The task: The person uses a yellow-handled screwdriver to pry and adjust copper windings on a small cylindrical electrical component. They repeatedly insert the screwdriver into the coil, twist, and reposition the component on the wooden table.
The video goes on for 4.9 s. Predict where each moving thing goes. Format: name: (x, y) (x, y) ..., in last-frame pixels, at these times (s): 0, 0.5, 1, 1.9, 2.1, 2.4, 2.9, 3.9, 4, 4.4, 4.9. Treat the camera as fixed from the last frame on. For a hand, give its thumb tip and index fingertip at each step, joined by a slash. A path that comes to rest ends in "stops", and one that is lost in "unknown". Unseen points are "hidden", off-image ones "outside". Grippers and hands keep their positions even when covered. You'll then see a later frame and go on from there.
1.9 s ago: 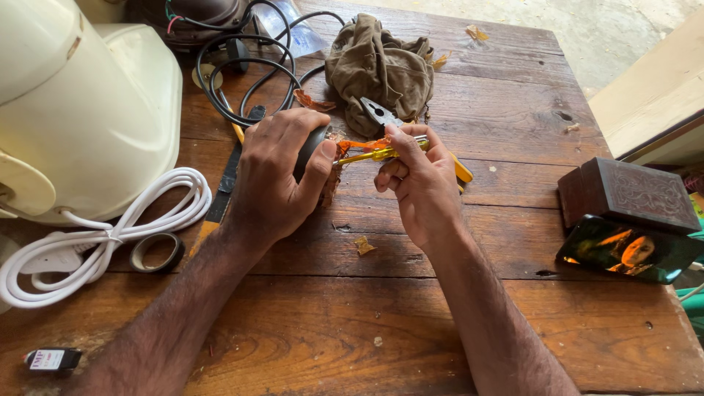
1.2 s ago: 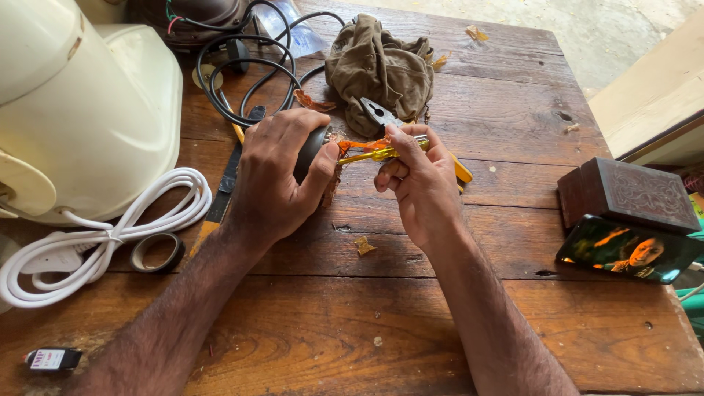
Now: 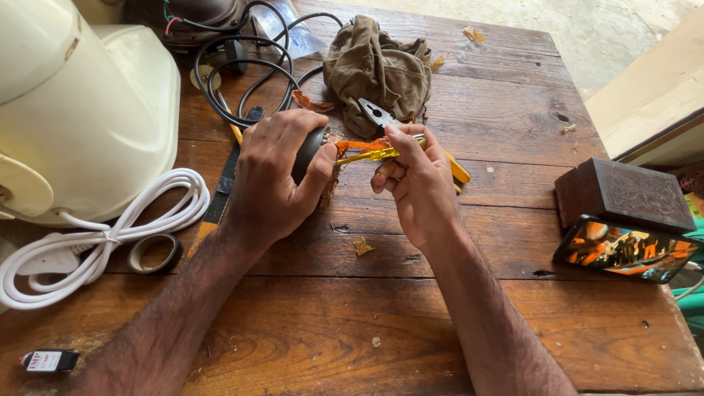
yellow-handled screwdriver: (381, 153) (372, 153) (377, 149) (381, 148) (379, 148) (380, 148) (380, 148) (381, 149) (382, 149) (382, 150) (372, 137)
right hand: (397, 130)/(395, 135) (390, 130)/(389, 135) (396, 124)/(394, 131) (400, 124)/(398, 130) (399, 123)/(397, 129) (399, 123)/(396, 130) (398, 124)/(397, 129) (399, 124)/(397, 130) (401, 126)/(398, 132) (401, 131)/(397, 129) (399, 122)/(398, 105)

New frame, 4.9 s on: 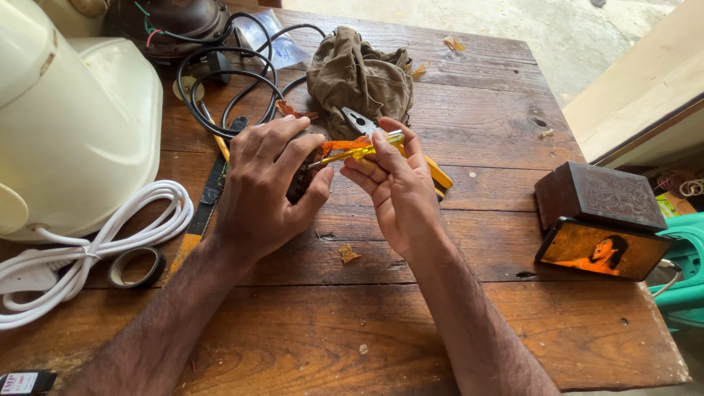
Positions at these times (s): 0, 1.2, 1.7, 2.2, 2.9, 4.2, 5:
yellow-handled screwdriver: (359, 152) (353, 146) (353, 145) (353, 144) (356, 141) (341, 180) (390, 171)
cylindrical motor stator with copper windings: (300, 172) (293, 172) (293, 171) (293, 171) (293, 172) (293, 172) (276, 200)
left hand: (328, 173)/(317, 137) (320, 171)/(310, 139) (319, 171)/(310, 138) (320, 170)/(309, 138) (319, 170)/(310, 136) (322, 175)/(309, 138) (306, 202)/(289, 196)

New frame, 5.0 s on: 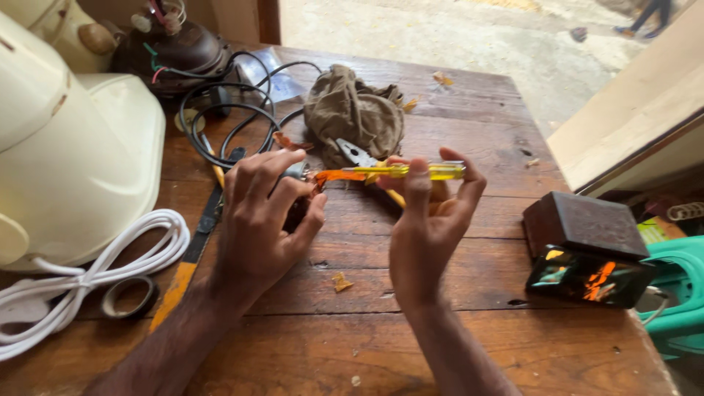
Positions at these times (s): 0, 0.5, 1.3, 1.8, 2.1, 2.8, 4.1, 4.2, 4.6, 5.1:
yellow-handled screwdriver: (398, 171) (359, 214) (293, 205) (311, 212) (312, 214) (309, 219) (329, 213) (330, 212) (336, 216) (331, 220)
cylindrical motor stator with copper windings: (294, 198) (265, 237) (214, 230) (240, 231) (249, 233) (235, 246) (268, 238) stops
left hand: (321, 200)/(306, 194) (298, 233)/(284, 225) (249, 228)/(239, 223) (269, 235)/(251, 202) (278, 236)/(259, 201) (268, 248)/(249, 212) (287, 234)/(272, 223) (289, 233)/(272, 220) (289, 238)/(276, 220) (293, 237)/(279, 217)
right hand: (417, 165)/(437, 150) (373, 213)/(398, 190) (303, 200)/(327, 183) (316, 211)/(338, 190) (319, 213)/(338, 188) (314, 207)/(329, 186) (340, 206)/(354, 189) (341, 204)/(355, 189) (347, 209)/(362, 200) (338, 212)/(354, 207)

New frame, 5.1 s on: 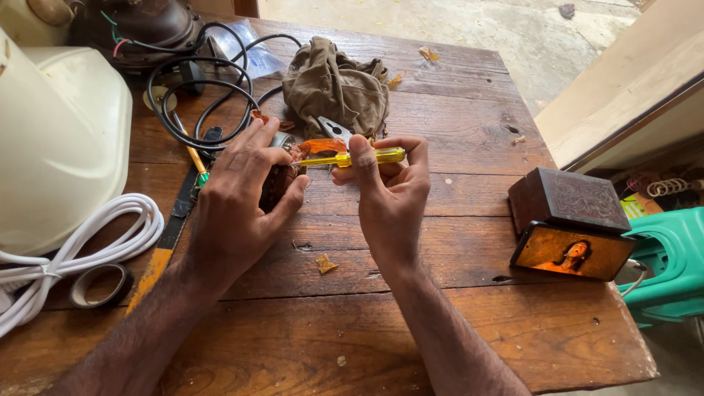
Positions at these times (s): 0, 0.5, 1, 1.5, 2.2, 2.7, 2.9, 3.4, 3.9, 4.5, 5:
yellow-handled screwdriver: (349, 160) (347, 160) (332, 165) (322, 170) (338, 160) (401, 140) (426, 138) (339, 162) (340, 164) (315, 163) (328, 158)
cylindrical motor stator with copper windings: (276, 177) (268, 173) (254, 175) (248, 174) (235, 159) (233, 172) (233, 172) (263, 165) (272, 169) (267, 175) (263, 171)
left hand: (303, 181)/(286, 157) (300, 178)/(270, 116) (295, 181)/(255, 113) (290, 178)/(247, 109) (279, 162)/(220, 86) (183, 117)/(202, 85) (222, 134)/(214, 99) (288, 174)/(281, 140) (298, 178)/(289, 157) (297, 179)/(287, 158) (296, 180)/(293, 168)
right hand: (359, 147)/(375, 145) (356, 146)/(364, 150) (342, 147)/(357, 157) (324, 154)/(354, 156) (356, 142)/(373, 146) (417, 131)/(435, 133) (438, 131)/(462, 129) (332, 172)/(364, 158) (324, 173)/(348, 157) (304, 184)/(298, 160) (313, 172)/(312, 146)

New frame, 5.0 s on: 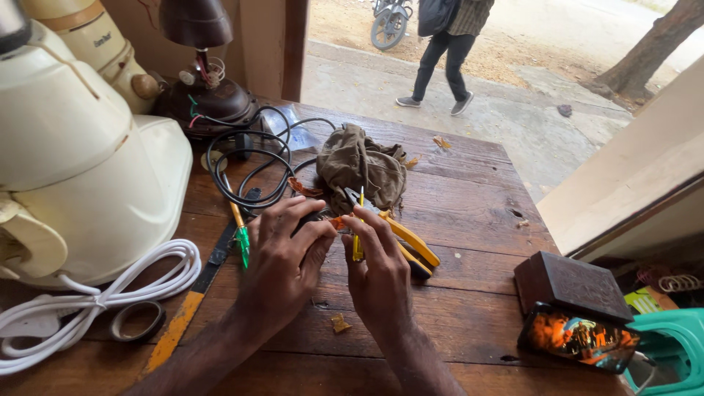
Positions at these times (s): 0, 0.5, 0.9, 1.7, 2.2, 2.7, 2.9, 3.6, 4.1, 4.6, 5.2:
right hand: (345, 238)/(347, 217) (349, 238)/(348, 216) (352, 240)/(350, 219) (352, 250)/(349, 222) (351, 253)/(350, 222) stops

